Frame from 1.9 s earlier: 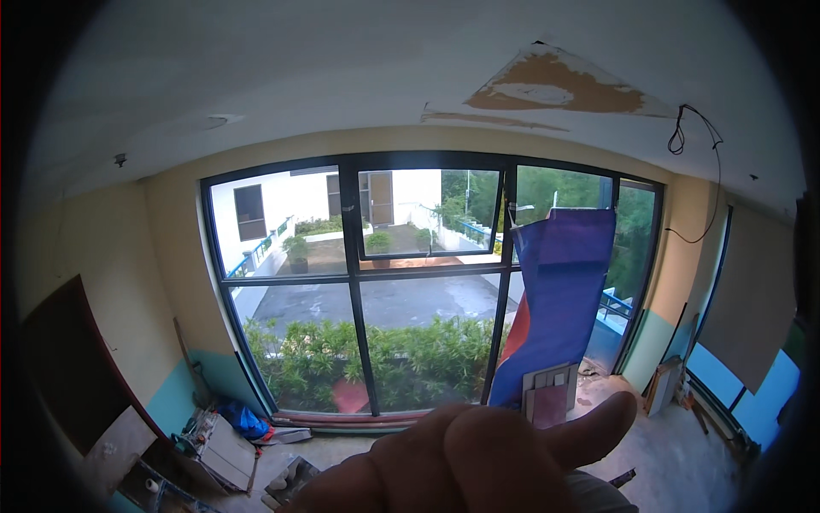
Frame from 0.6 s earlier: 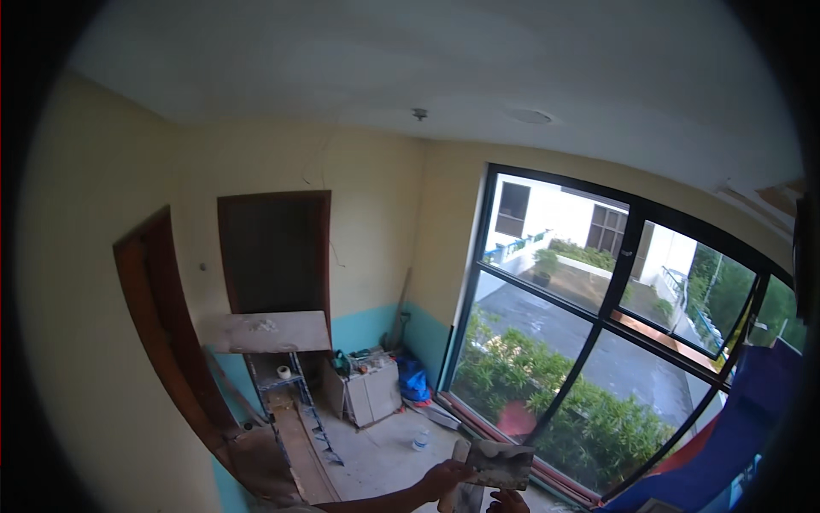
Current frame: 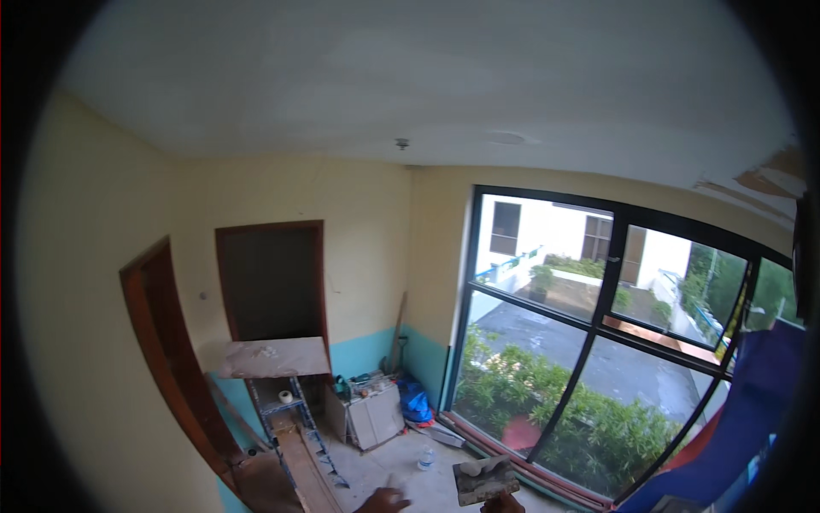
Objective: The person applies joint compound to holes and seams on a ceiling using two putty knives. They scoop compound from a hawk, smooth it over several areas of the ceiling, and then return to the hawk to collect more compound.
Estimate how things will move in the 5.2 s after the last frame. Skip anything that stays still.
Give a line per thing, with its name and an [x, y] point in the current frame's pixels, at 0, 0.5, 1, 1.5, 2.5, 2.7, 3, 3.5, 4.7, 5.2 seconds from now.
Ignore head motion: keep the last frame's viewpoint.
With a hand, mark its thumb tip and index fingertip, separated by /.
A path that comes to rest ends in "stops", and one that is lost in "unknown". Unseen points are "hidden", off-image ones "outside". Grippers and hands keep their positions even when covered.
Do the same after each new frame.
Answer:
wide putty knife with orange-tipped grip: [395, 486] outside outside outside [65, 401] [66, 405] [63, 412] [64, 416] [114, 394] [236, 378]
smaller metal putty knife: [486, 480] [514, 502] [500, 502] [481, 509] [427, 478] [412, 467] [394, 456] [354, 438] [328, 357] [318, 358]
left hand: [406, 505]/[400, 496] outside outside outside unknown
right hand: [500, 497]/[494, 499] outside [518, 505]/[509, 502] [501, 504]/[486, 502] [440, 470]/[427, 469] [424, 458]/[413, 458] [405, 447]/[396, 446] [363, 427]/[355, 430] [331, 347]/[331, 354] [323, 352]/[322, 357]

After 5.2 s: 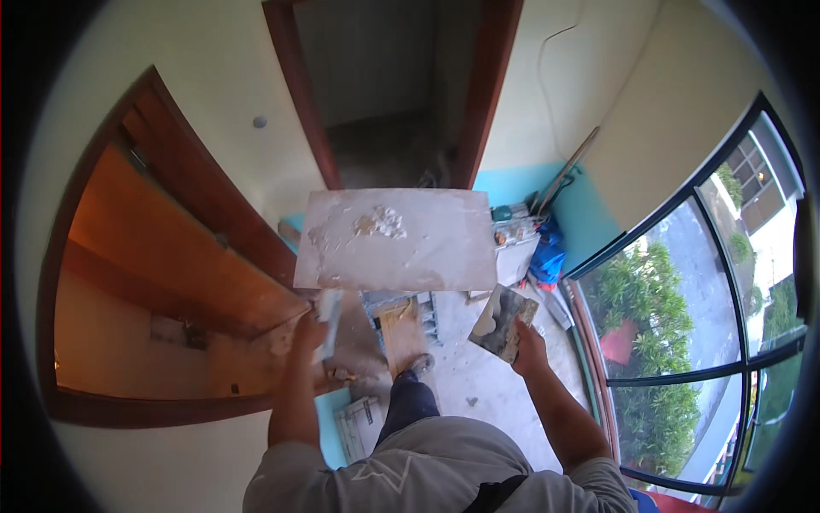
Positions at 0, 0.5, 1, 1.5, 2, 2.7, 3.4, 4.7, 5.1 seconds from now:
wide putty knife with orange-tipped grip: [328, 321] [372, 235] [390, 235] [418, 240] [490, 226] [639, 378] [616, 496] hidden [540, 381]
smaller metal putty knife: [504, 323] [441, 277] [427, 267] [434, 261] [503, 256] [636, 441] outside [584, 503] [611, 505]
left hand: [322, 324]/[316, 315] [370, 248]/[366, 244] [386, 245]/[381, 243] [412, 252]/[409, 247] [465, 246]/[483, 229] [619, 387]/[626, 383] [599, 489]/[612, 499] [540, 374]/[540, 368] [525, 386]/[525, 379]
right hand: [519, 317]/[510, 316] [449, 270]/[447, 273] [431, 260]/[435, 266] [443, 254]/[439, 260] [518, 261]/[505, 257] [640, 460]/[643, 438] outside outside/[583, 505] [608, 510]/[612, 500]

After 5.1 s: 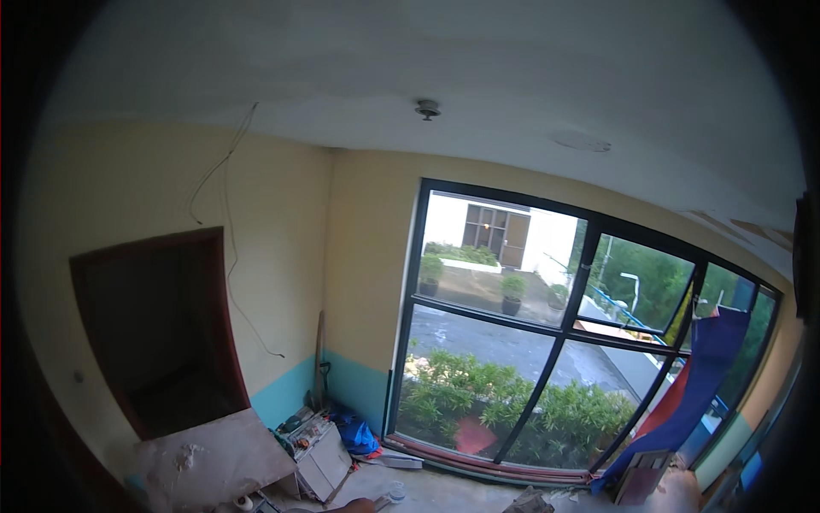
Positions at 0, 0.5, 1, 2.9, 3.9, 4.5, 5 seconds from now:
wide putty knife with orange-tipped grip: [383, 500] [374, 512] [439, 465] [414, 42] [398, 56] [331, 10] outside
smaller metal putty knife: [528, 503] [511, 493] [507, 489] hidden hidden hidden hidden
left hand: [375, 510]/[372, 507] outside [418, 476]/[424, 462] [428, 27]/[412, 25] [391, 48]/[386, 42] unknown
right hand: [531, 505]/[522, 501] [530, 498]/[521, 495] [526, 482]/[513, 477] outside/[576, 503] outside [569, 510]/[580, 494] [569, 507]/[574, 494]

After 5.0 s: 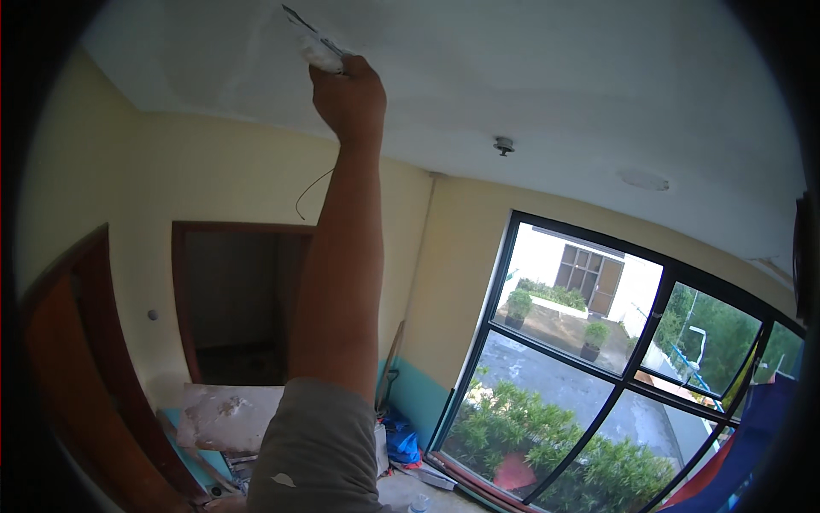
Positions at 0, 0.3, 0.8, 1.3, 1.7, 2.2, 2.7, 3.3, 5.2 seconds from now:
wide putty knife with orange-tipped grip: [318, 42] [410, 15] [354, 50] [357, 43] [360, 36] [561, 273] [512, 481] outside outside
left hand: [350, 54]/[330, 54] [467, 16]/[420, 1] [357, 37]/[344, 44] outside [384, 32]/[356, 38] [547, 312]/[541, 276] [504, 482]/[515, 477] outside outside

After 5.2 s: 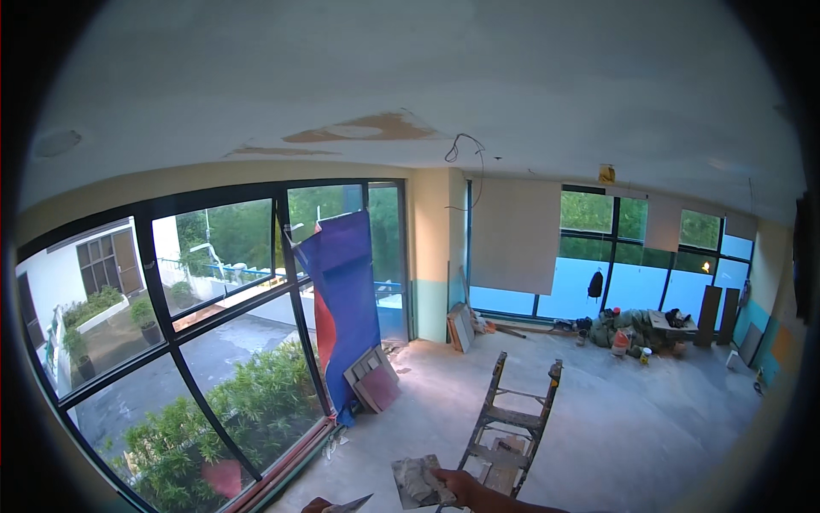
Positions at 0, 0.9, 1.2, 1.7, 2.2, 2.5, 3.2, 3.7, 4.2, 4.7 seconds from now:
wide putty knife with orange-tipped grip: [348, 504] [323, 507] [318, 476] [319, 460] [161, 412] hidden hidden hidden hidden hidden
smaller metal putty knife: [422, 481] [405, 486] [382, 455] [352, 445] [334, 415] [336, 428] hidden hidden hidden hidden
left hand: outside/[331, 509] outside/[317, 510] [310, 494]/[319, 479] [319, 478]/[331, 470] [172, 436]/[164, 429] unknown
right hand: [429, 487]/[424, 479] [418, 471]/[411, 476] [392, 437]/[377, 446] [362, 430]/[352, 439] [344, 407]/[330, 407] [344, 439]/[340, 422] [376, 433]/[370, 431] [380, 431]/[375, 429] [399, 438]/[397, 428] [401, 438]/[398, 428]

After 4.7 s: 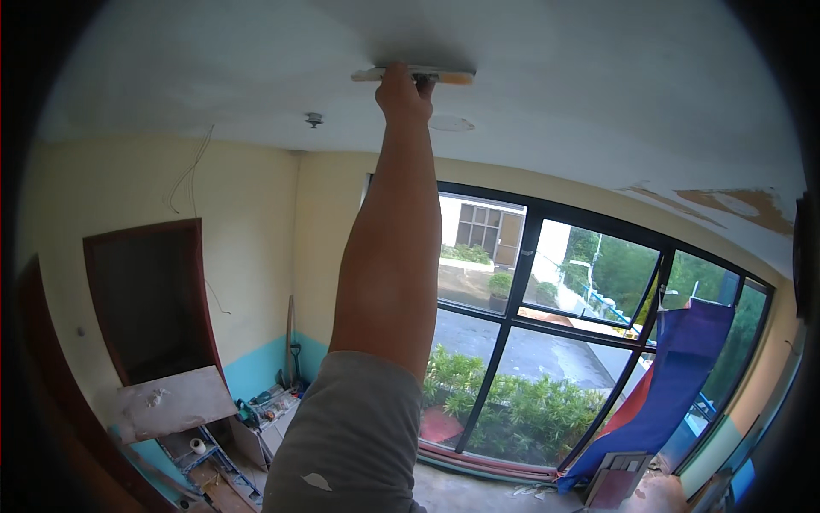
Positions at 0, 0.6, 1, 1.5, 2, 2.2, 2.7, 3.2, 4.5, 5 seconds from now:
wide putty knife with orange-tipped grip: [414, 74] [367, 34] [319, 0] [421, 64] outside outside outside outside [489, 503] [428, 509]
left hand: [427, 70]/[419, 65] outside [368, 10]/[338, 9] [432, 55]/[428, 59] outside unknown
right hand: outside outside/[584, 510] outside/[582, 511] outside outside [564, 512]/[570, 504] [560, 507]/[564, 496] outside/[573, 506] outside outside

